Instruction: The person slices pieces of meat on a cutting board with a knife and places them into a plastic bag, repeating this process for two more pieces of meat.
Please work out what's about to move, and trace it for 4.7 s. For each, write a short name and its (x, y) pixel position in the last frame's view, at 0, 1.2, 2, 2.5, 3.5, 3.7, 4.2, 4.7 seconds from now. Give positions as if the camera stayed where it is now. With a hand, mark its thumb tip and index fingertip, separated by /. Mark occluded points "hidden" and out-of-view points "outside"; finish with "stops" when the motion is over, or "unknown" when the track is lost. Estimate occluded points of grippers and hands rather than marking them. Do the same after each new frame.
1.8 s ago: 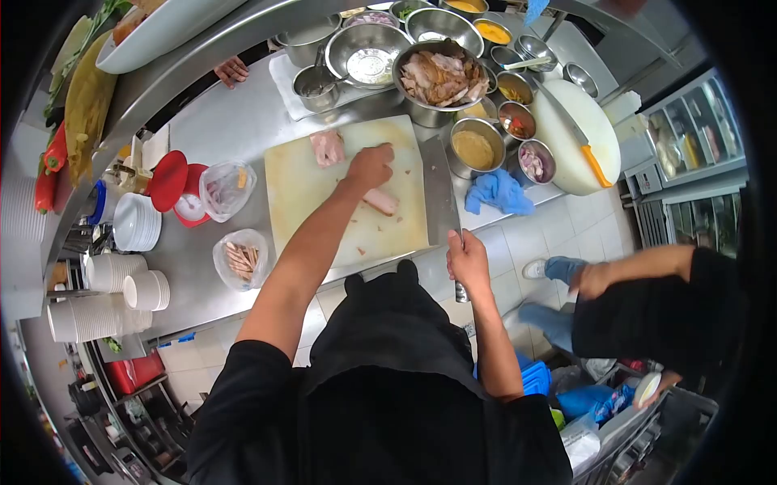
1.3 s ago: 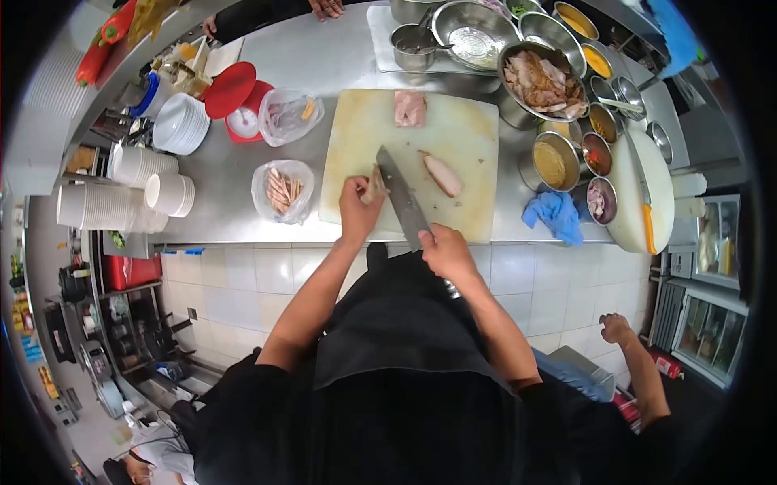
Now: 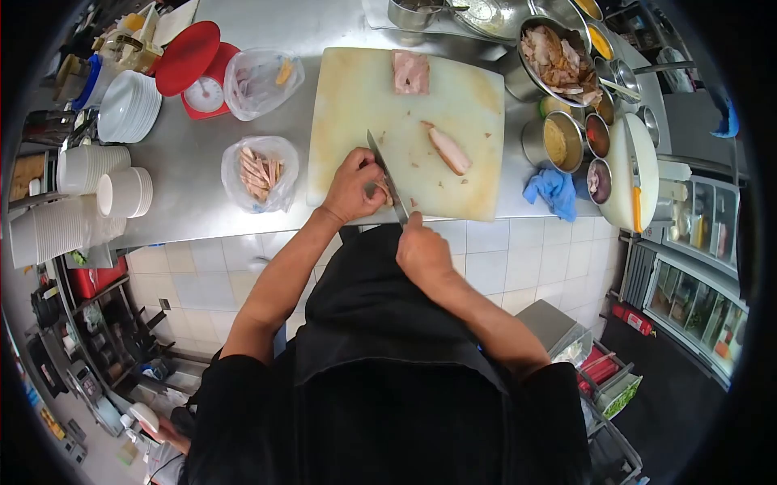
large steel cleaver knife: (393, 194) (399, 195) (393, 177) (376, 178) (364, 175) (373, 177) (363, 174) (358, 176)
small pinkish-brown piece of meat: (382, 190) (380, 187) (370, 193) (369, 194) (364, 193) (380, 186) (375, 174) (375, 174)
left hand: (377, 184)/(379, 174) (378, 183)/(379, 174) (360, 190)/(363, 170) (360, 178)/(364, 166) (356, 188)/(356, 178) (359, 204)/(364, 195) (352, 180)/(353, 171) (350, 183)/(348, 178)
right hand: (410, 233)/(417, 221) (415, 224)/(424, 217) (407, 208)/(416, 204) (397, 210)/(400, 201) (395, 211)/(398, 200) (394, 201)/(402, 189) (392, 214)/(394, 197) (388, 209)/(390, 194)

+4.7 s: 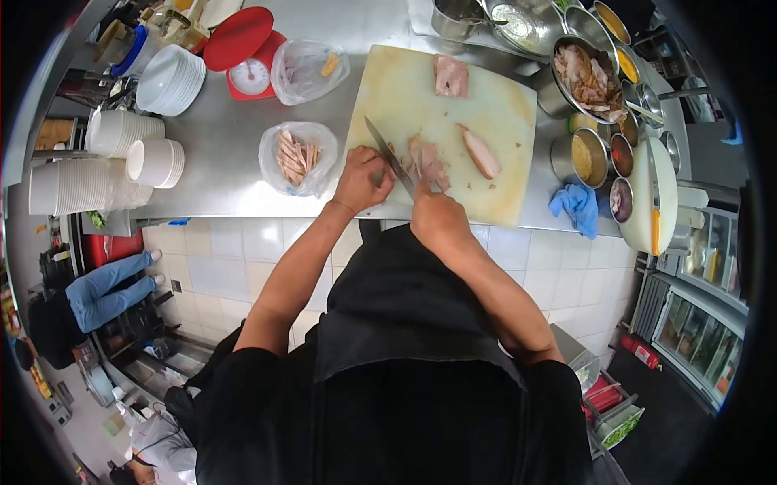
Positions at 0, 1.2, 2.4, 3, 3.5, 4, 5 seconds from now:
large steel cleaver knife: (396, 167) (444, 184) (396, 171) (395, 164) (487, 156) (414, 185) (413, 182)
small pinkish-brown piece of meat: (422, 164) (422, 164) (422, 164) (422, 164) (402, 157) stops
left hand: (386, 175)/(384, 170) (365, 114)/(370, 101) (378, 163)/(377, 152) (376, 167)/(376, 158) (439, 173)/(454, 166) (344, 126)/(344, 116) (372, 160)/(379, 148)
right hand: (422, 202)/(424, 189) (459, 213)/(465, 208) (416, 211)/(421, 198) (417, 202)/(423, 189) (496, 194)/(504, 190) (433, 215)/(440, 212) (436, 214)/(442, 202)

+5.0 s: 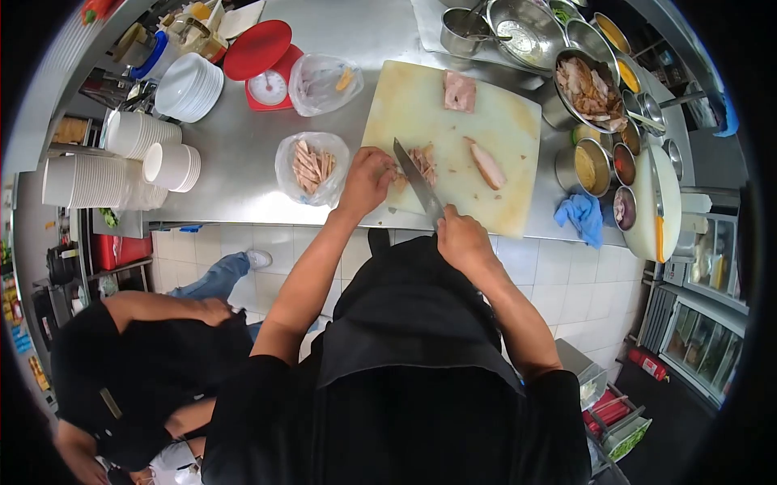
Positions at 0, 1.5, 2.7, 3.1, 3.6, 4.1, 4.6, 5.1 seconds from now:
large steel cleaver knife: (424, 192) (426, 171) (389, 176) (449, 173) (531, 218) (490, 198) (456, 179) (453, 227)
small pinkish-brown piece of meat: (414, 166) (407, 166) (311, 169) stops
long pale piece of meat with browned edge: (487, 165) (487, 165) (487, 165) (487, 165) (497, 169) (437, 162) (418, 165) (420, 166)
left hand: (385, 170)/(391, 158) (386, 171)/(388, 157) (270, 156)/(263, 151) (278, 149)/(250, 125) (483, 165)/(499, 165) (437, 157)/(432, 143) (415, 157)/(410, 146) (413, 156)/(412, 139)
right hand: (445, 221)/(451, 211) (447, 201)/(454, 196) (396, 177)/(406, 184) (462, 198)/(468, 204) (532, 237)/(529, 246) (499, 221)/(496, 229) (467, 190)/(465, 201) (469, 244)/(470, 250)

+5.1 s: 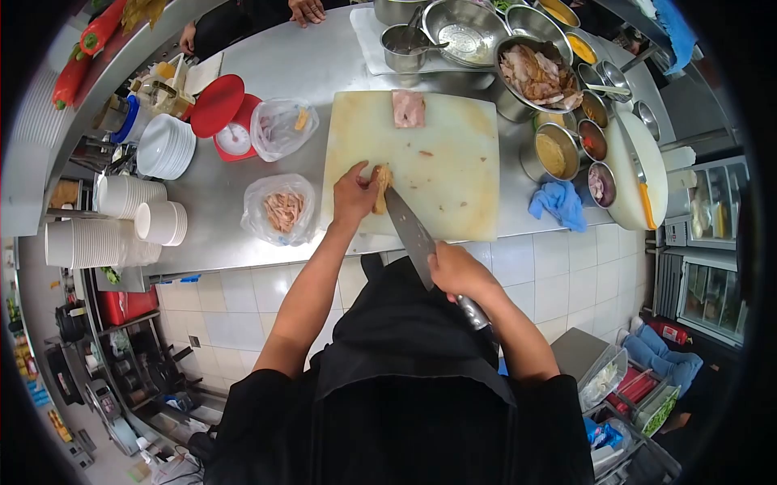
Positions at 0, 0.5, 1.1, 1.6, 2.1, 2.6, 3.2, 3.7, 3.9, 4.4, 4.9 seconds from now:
large steel cleaver knife: (415, 242) (423, 215) (373, 199) (363, 210) (354, 205) (408, 174) (436, 166) (453, 197) (450, 204) (433, 216) (414, 209)
long pale piece of meat with browned edge: (381, 189) (360, 190) (362, 204) (355, 210) (348, 211) (398, 184) (398, 184) (398, 184) (398, 184) (402, 199) (404, 203)
plastic-bag-lined tub with meat scraps: (284, 127) (284, 127) (284, 127) (284, 127) (284, 127) (284, 127) (284, 127) (284, 129) (296, 142) stops
left hand: (373, 181)/(370, 165) (349, 186)/(363, 166) (355, 214)/(352, 202) (348, 215)/(338, 208) (347, 219)/(337, 208) (368, 173)/(371, 168) (336, 136)/(337, 134) (307, 147)/(301, 137) (314, 152)/(310, 135) (395, 198)/(402, 186) (395, 198)/(397, 191)
right hand: (432, 256)/(437, 262) (442, 245)/(451, 242) (398, 234)/(405, 229) (383, 232)/(389, 228) (385, 233)/(386, 226) (431, 210)/(440, 212) (445, 189)/(444, 192) (461, 221)/(462, 227) (459, 226)/(461, 237) (450, 238)/(457, 240) (434, 245)/(439, 237)

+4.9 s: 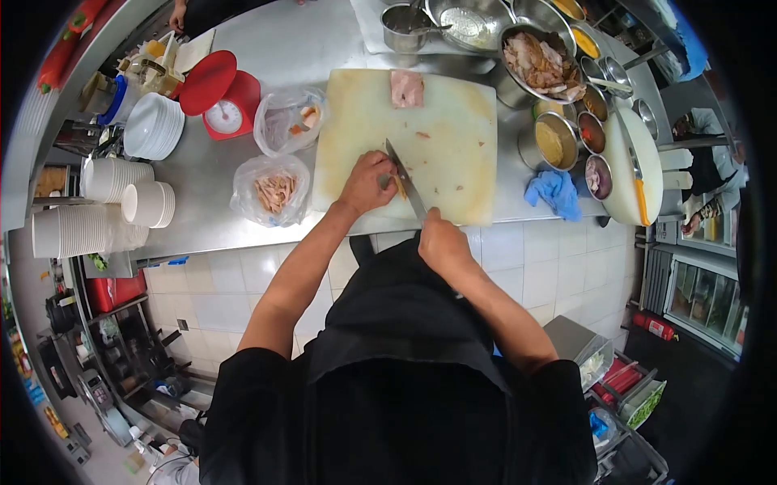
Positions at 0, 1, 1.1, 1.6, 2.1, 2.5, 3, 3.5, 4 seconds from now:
large steel cleaver knife: (410, 192) (418, 191) (415, 189) (417, 185) (416, 186) (426, 182) (437, 176) (471, 204) (456, 199)
long pale piece of meat with browned edge: (399, 184) (399, 178) (400, 179) (402, 176) (403, 180) (364, 178) (381, 159) (418, 154) (270, 184)
left hand: (390, 179)/(392, 172) (392, 174)/(391, 166) (390, 174)/(390, 167) (391, 175)/(390, 167) (393, 177)/(395, 168) (379, 173)/(373, 161) (382, 158)/(391, 155) (420, 160)/(417, 153) (261, 182)/(259, 157)
right hand: (430, 228)/(435, 220) (445, 225)/(447, 220) (446, 226)/(446, 219) (452, 219)/(453, 212) (445, 217)/(447, 211) (446, 208)/(454, 205) (452, 199)/(457, 204) (482, 224)/(481, 227) (470, 218)/(471, 224)

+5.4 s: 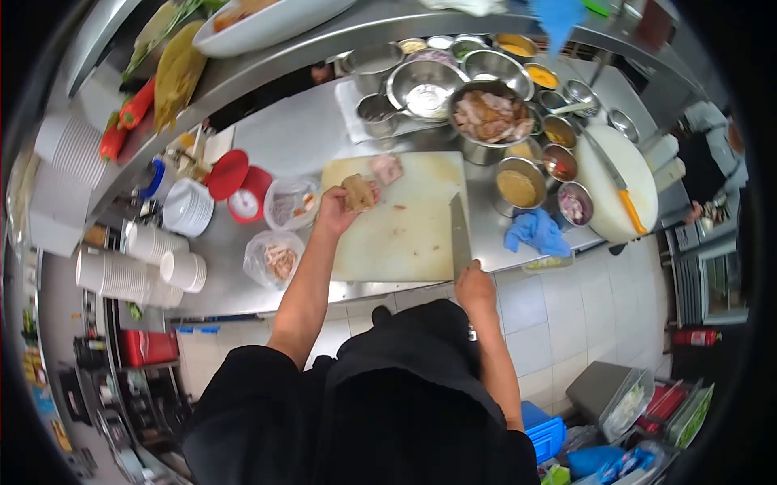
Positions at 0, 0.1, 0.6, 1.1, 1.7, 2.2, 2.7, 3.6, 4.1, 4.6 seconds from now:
large steel cleaver knife: (461, 242) (460, 243) (408, 256) (399, 252) (375, 241) (416, 232) (427, 241) (376, 251) (381, 258) (376, 240)
square pink slab of meat: (359, 192) (356, 200) (361, 232) (373, 246) (366, 248) (360, 247) (354, 246) (361, 246) (362, 247) (374, 249)
left hand: (343, 186)/(356, 170) (341, 197)/(355, 179) (345, 220)/(349, 213) (362, 241)/(363, 235) (364, 253)/(352, 236) (385, 244)/(375, 226) (308, 198)/(299, 185) (359, 260)/(352, 246) (362, 255)/(356, 231) (366, 256)/(361, 267)
right hand: (465, 268)/(473, 266) (465, 266)/(473, 265) (421, 274)/(428, 276) (412, 273)/(419, 274) (393, 264)/(397, 259) (425, 256)/(433, 254) (435, 260)/(443, 261) (391, 269)/(398, 269) (395, 274)/(403, 275) (390, 269)/(398, 268)

